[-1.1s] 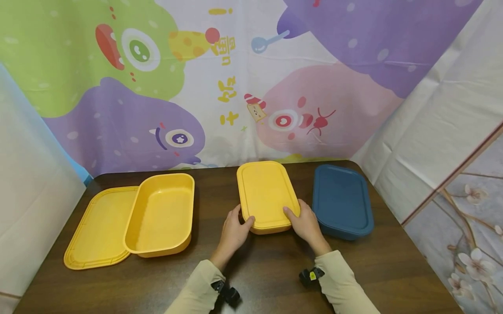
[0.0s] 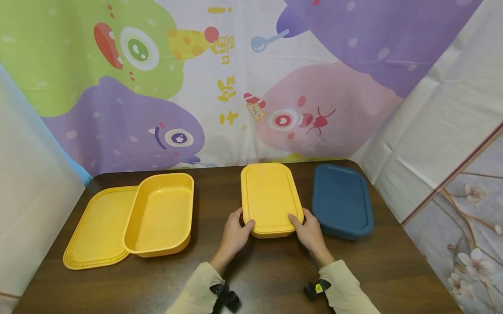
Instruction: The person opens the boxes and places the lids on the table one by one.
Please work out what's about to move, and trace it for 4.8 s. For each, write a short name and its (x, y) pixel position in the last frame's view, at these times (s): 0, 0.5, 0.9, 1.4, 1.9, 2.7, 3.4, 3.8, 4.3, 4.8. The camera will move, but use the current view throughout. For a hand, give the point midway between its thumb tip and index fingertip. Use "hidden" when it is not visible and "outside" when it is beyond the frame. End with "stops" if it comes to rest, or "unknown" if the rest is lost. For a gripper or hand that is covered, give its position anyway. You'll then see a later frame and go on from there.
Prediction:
yellow plastic box: (273, 235) (275, 237) (278, 238) (278, 238) (278, 238) (278, 238) (283, 237) (290, 237) stops
left hand: (247, 210) (249, 213) (252, 214) (252, 214) (253, 214) (251, 210) (269, 211) (283, 221) (286, 229) (285, 229)

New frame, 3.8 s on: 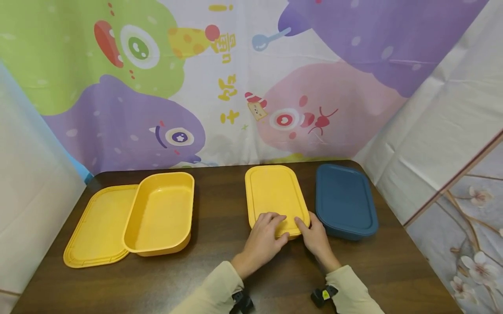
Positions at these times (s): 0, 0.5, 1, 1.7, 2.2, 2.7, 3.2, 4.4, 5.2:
yellow plastic lid: (275, 200) (275, 200) (276, 200) (276, 199) (276, 199) (276, 199) (275, 199) (276, 193) (273, 187)
yellow plastic box: (291, 237) (293, 237) (293, 237) (289, 238) (290, 238) (291, 238) (291, 237) (293, 230) (289, 222)
left hand: (283, 222) (286, 230) (286, 230) (285, 229) (286, 230) (287, 229) (287, 229) (287, 217) (283, 209)
right hand: (294, 212) (294, 211) (294, 211) (292, 217) stops

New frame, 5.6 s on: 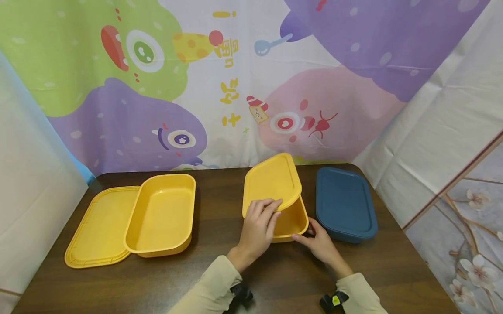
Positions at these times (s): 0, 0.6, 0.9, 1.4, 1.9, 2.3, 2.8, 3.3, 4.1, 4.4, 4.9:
yellow plastic lid: (271, 185) (263, 179) (258, 177) (251, 178) (243, 180) (241, 183) (240, 185) (239, 189) (240, 193) (237, 195) (234, 198)
yellow plastic box: (286, 215) (281, 206) (277, 204) (277, 205) (276, 205) (276, 205) (276, 205) (276, 205) (279, 203) stops
left hand: (277, 204) (263, 196) (255, 195) (244, 194) (236, 195) (234, 197) (234, 198) (233, 201) (234, 207) (230, 211) (228, 216)

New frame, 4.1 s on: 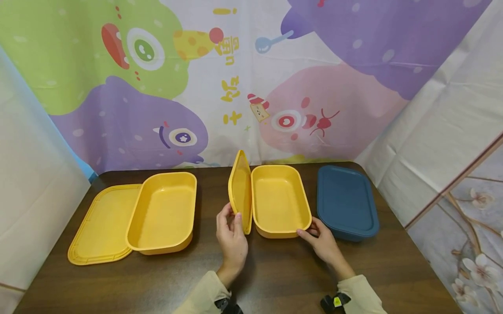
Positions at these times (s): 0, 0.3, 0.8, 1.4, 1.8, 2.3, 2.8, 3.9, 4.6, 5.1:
yellow plastic lid: (240, 191) (238, 193) (234, 197) (234, 201) (233, 202) (230, 204) (228, 204) (227, 207) (226, 208) (223, 205)
left hand: (235, 205) (231, 210) (229, 215) (229, 222) (228, 224) (224, 229) (222, 230) (219, 233) stops

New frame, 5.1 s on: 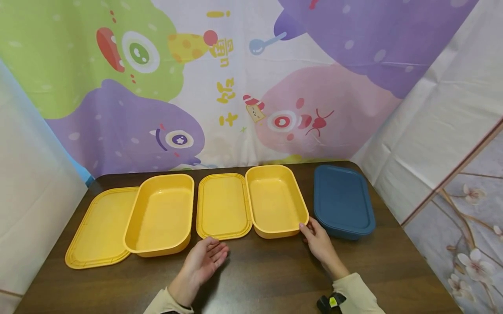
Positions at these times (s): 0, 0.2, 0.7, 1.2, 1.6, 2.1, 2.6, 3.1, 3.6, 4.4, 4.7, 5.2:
left hand: (219, 235) (222, 233) (231, 229) (247, 219) (260, 218) (273, 219) (277, 218) (283, 216) (290, 215) (302, 214) (303, 214) (307, 216)
right hand: (297, 216) (297, 216) (295, 215) (293, 215) (293, 215) (292, 219) (295, 224) (296, 223) (302, 217) (318, 208) (324, 206) (336, 206)

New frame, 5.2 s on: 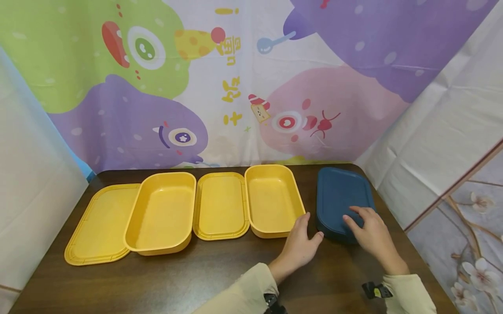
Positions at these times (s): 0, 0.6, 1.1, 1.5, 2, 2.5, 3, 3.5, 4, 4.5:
dark blue lidded box: (347, 203) (347, 203) (346, 203) (346, 204) (347, 204) (346, 204) (343, 205) (340, 205) (334, 203) (330, 203)
left hand: (310, 219) (318, 221) (317, 221) (320, 221) (318, 222) (320, 223) (318, 225) (318, 228) (314, 229) (313, 230)
right hand: (340, 209) (350, 210) (358, 211) (363, 213) (362, 216) (363, 216) (360, 215) (359, 214) (354, 211) unknown

